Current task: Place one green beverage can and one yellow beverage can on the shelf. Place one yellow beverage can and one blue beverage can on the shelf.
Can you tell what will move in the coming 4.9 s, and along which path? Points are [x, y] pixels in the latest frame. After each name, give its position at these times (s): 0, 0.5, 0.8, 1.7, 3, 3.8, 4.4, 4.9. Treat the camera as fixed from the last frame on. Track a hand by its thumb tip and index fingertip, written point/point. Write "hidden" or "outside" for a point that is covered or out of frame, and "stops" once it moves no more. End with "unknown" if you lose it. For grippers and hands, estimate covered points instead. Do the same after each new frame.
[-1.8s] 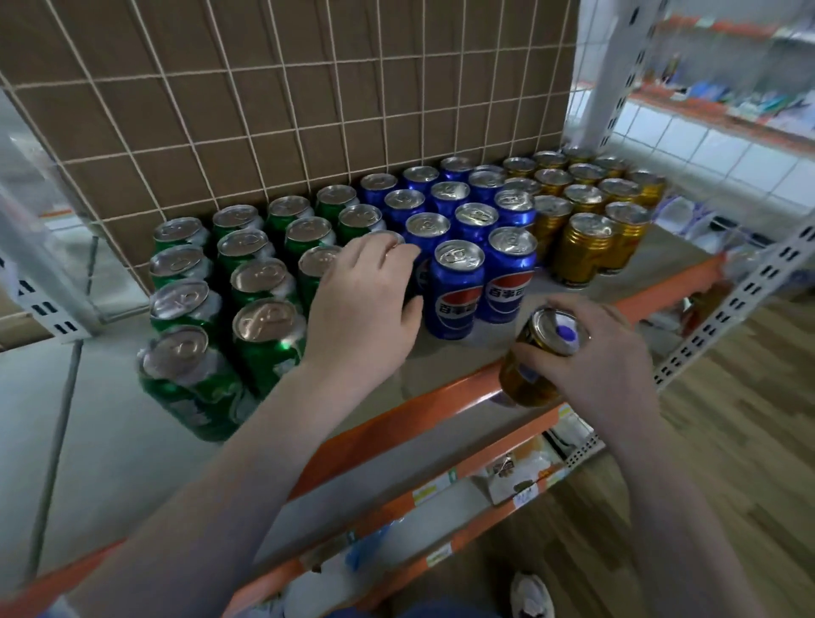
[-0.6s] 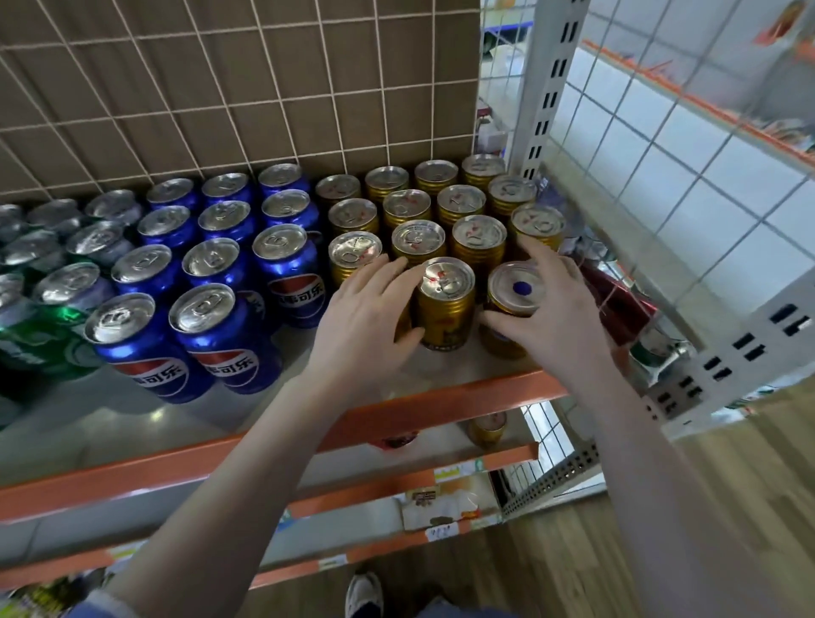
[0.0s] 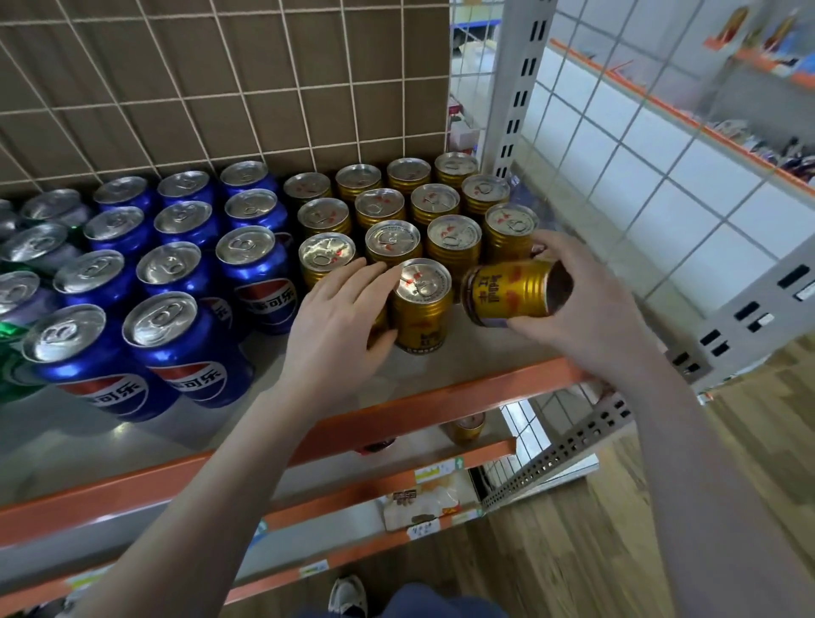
yellow beverage can: [513, 292] [488, 303] [478, 305] [482, 303] hidden hidden hidden hidden
left hand: [390, 330]/[393, 267] [390, 335]/[393, 268] [376, 320]/[384, 260] [374, 325]/[372, 265] outside outside outside outside
right hand: [502, 320]/[525, 227] [468, 300]/[483, 251] [482, 305]/[473, 268] [488, 298]/[453, 249] outside outside outside outside

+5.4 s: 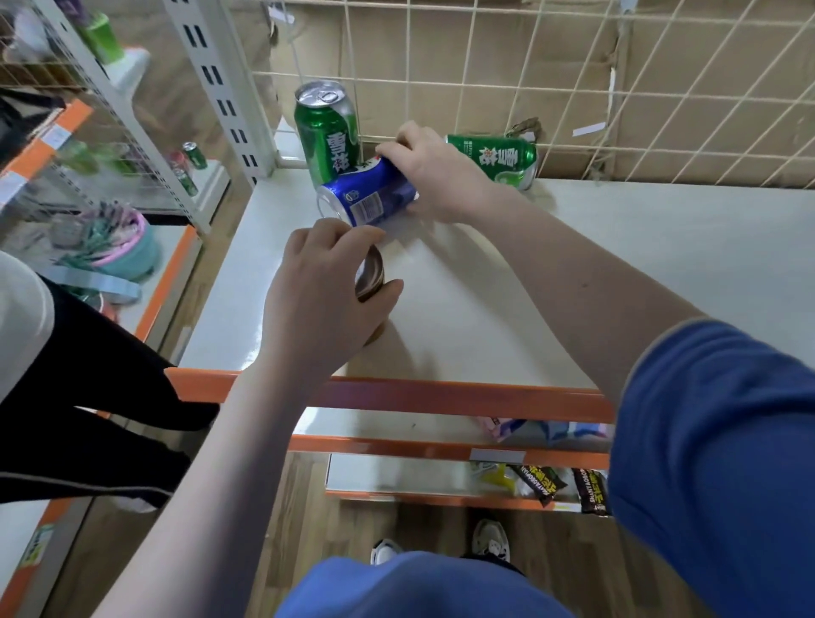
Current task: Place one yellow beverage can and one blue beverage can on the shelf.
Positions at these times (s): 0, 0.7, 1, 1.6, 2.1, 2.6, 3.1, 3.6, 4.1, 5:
yellow beverage can: [365, 291] [374, 294] [421, 294] outside outside outside outside outside outside outside
blue Pepsi can: [368, 194] [424, 221] [579, 263] outside outside outside outside outside outside outside
left hand: [392, 281]/[375, 235] [395, 276]/[383, 225] [440, 272]/[430, 224] outside outside outside outside outside outside outside
right hand: [405, 199]/[386, 149] [429, 250]/[451, 197] [568, 267]/[611, 213] outside outside outside outside outside outside outside

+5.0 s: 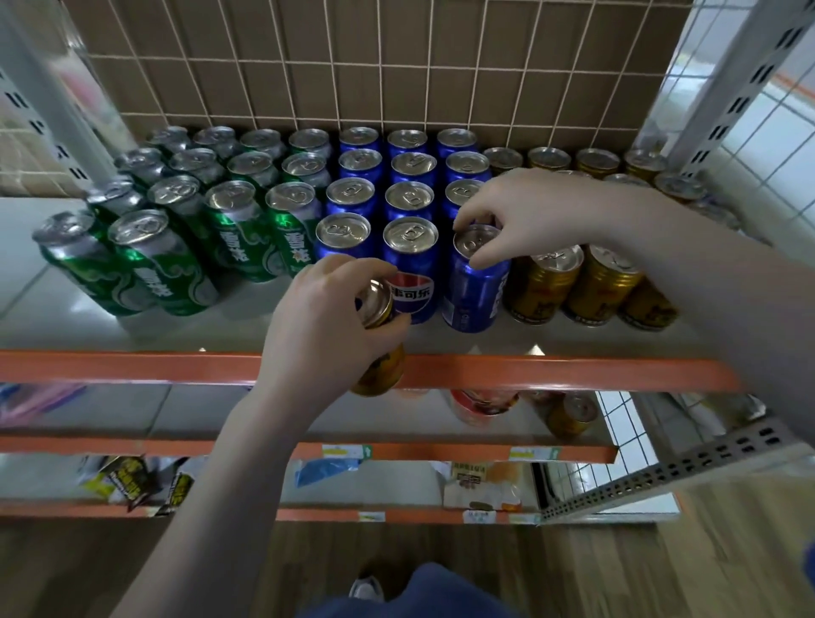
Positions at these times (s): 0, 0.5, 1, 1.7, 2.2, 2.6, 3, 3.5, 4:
yellow beverage can: [376, 338] [375, 337] [374, 338] [375, 338] [419, 343] [594, 338] [801, 256] [802, 237] [749, 288]
blue Pepsi can: [475, 279] [480, 274] [474, 272] [472, 273] [478, 262] stops
left hand: [406, 312]/[395, 262] [409, 316]/[399, 264] [406, 318]/[397, 265] [409, 319]/[402, 267] [465, 338]/[463, 274] [666, 339]/[664, 271] outside outside [808, 318]/[796, 259]
right hand: [464, 260]/[447, 226] [475, 259]/[449, 226] [445, 226]/[494, 221] [438, 217]/[495, 220] [572, 296]/[601, 270] [685, 376]/[711, 354] [719, 399]/[746, 371] [731, 374]/[756, 339] [715, 392]/[748, 367]

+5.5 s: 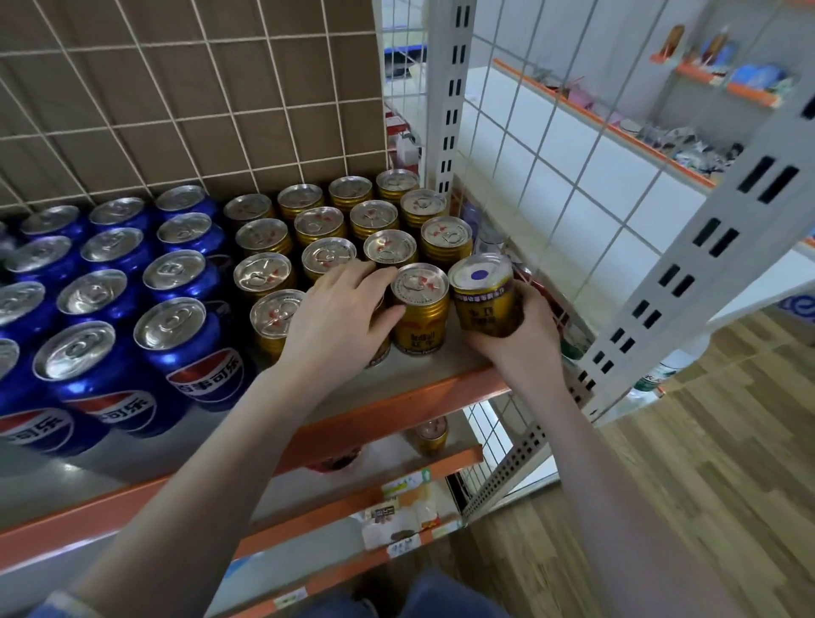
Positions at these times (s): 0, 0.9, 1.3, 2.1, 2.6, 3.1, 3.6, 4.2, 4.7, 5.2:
yellow beverage can: [485, 297] [489, 305] [473, 300] [480, 300] [483, 299] [482, 301] [482, 301] [452, 323] hidden hidden
left hand: [397, 303]/[390, 268] [383, 321]/[385, 260] [380, 323]/[384, 258] [411, 305]/[394, 257] [433, 314]/[425, 261] [434, 304]/[423, 255] [413, 307]/[408, 257] [132, 403]/[79, 349] outside outside
right hand: [462, 329]/[502, 276] [470, 303]/[483, 264] [478, 295]/[444, 255] [466, 290]/[452, 255] [484, 289]/[474, 258] [484, 285]/[465, 262] [477, 290]/[464, 261] [283, 347]/[306, 295] outside outside

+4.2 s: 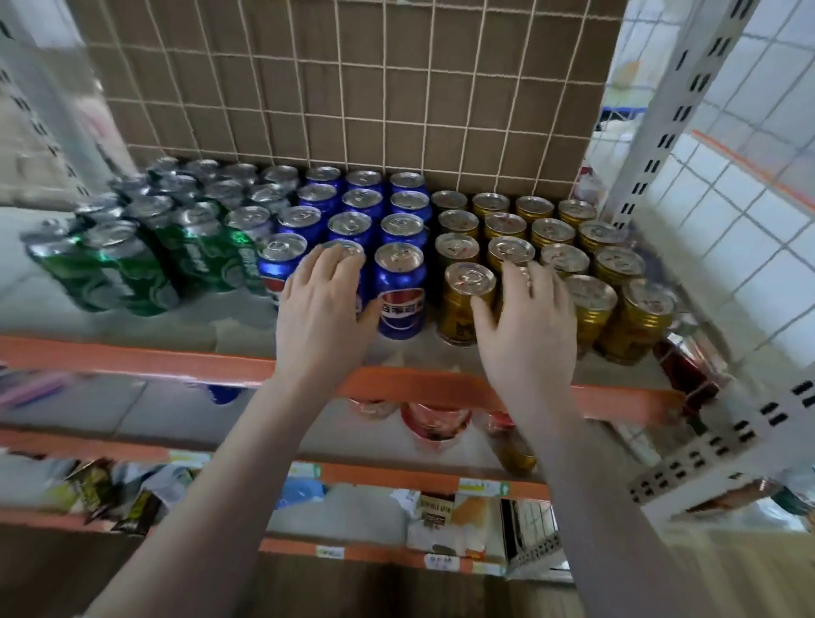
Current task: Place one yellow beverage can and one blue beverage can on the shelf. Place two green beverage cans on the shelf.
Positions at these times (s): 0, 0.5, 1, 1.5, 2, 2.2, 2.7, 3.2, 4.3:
left hand: [375, 297]/[358, 251] outside outside outside outside outside outside outside outside
right hand: [483, 297]/[511, 266] [89, 329]/[129, 292] outside outside outside outside outside outside outside

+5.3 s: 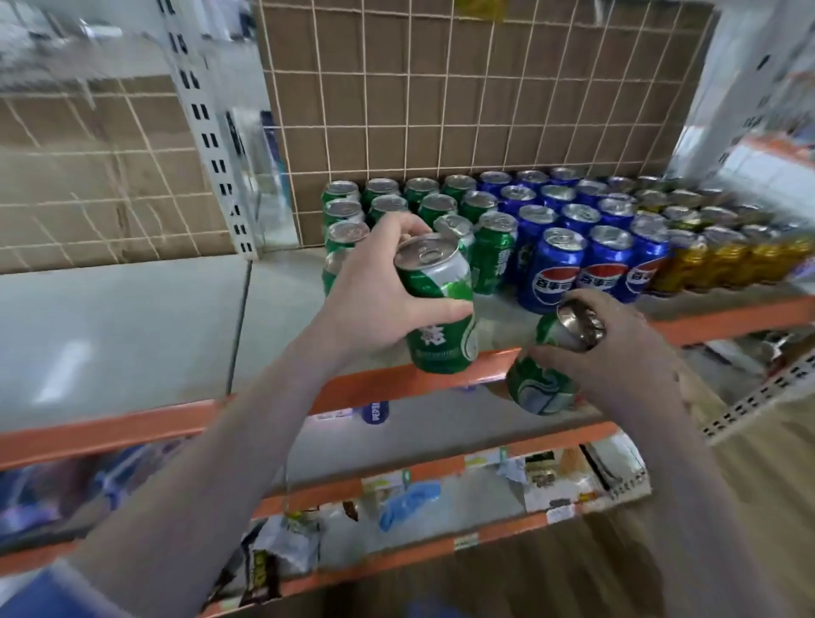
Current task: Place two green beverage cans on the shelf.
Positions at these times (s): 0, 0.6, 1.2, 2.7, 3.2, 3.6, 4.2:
green Sprite can: [437, 303] [463, 281] [470, 283] [466, 282] [466, 282] [462, 283] [458, 283]
green Sprite can: [554, 358] [544, 334] [549, 316] [510, 284] stops
left hand: [470, 306]/[432, 233] [500, 283]/[476, 227] [493, 275]/[471, 231] [433, 244]/[422, 233] [431, 259]/[407, 240] [392, 287]/[393, 240] [372, 239]/[373, 214]
right hand: [530, 346]/[559, 294] [529, 329]/[548, 276] [533, 311]/[551, 258] [523, 278]/[496, 243] [486, 272]/[467, 231] [455, 274]/[457, 249] [479, 222]/[472, 210]

